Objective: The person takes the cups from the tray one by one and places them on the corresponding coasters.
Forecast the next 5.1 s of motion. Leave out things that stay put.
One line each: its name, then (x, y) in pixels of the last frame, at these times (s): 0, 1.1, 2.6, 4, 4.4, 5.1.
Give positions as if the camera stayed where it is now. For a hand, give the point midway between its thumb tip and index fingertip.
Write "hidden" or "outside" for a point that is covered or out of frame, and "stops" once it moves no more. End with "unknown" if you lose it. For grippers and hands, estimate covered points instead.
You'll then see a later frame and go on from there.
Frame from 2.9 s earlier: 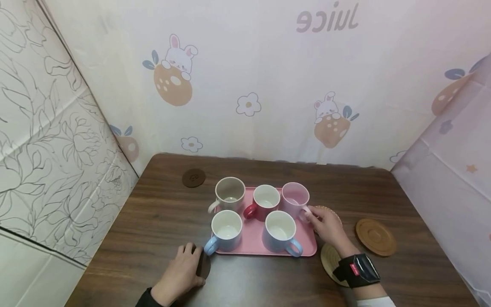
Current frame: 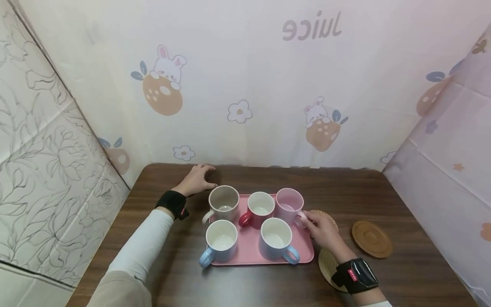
dark brown coaster with line drawing: (212, 177) (223, 184) stops
left hand: (222, 179) (234, 186) (210, 175) (214, 209) (217, 213) (218, 215)
right hand: (308, 219) (310, 220) (309, 217) (309, 216) (308, 215) (328, 210)

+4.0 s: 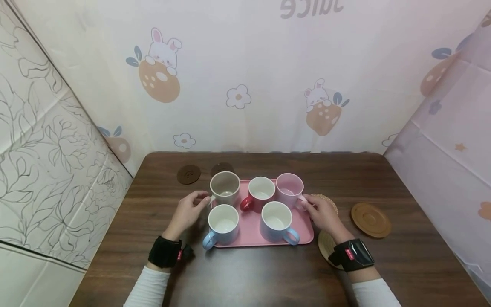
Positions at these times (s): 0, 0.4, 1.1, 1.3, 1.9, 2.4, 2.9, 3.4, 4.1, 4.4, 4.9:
woven rattan coaster: (324, 206) (324, 206) (324, 206) (324, 206) (317, 206) (317, 207) (317, 209) (319, 207) (315, 178) (298, 165) (272, 157)
right hand: (310, 201) (309, 201) (328, 195) (327, 202) (323, 207) (322, 209) (323, 211) (327, 211) (324, 181) (308, 169) (281, 160)

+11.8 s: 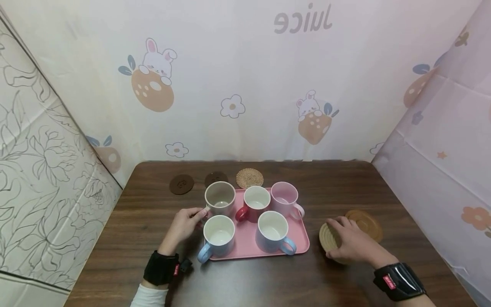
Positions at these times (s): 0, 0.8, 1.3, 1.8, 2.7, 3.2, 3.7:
tan coiled rope coaster: (336, 241) (333, 207) (323, 185) (307, 174) (291, 178) stops
right hand: (335, 238) (334, 205) (324, 183) (308, 172) (291, 175) (292, 173) (301, 173)

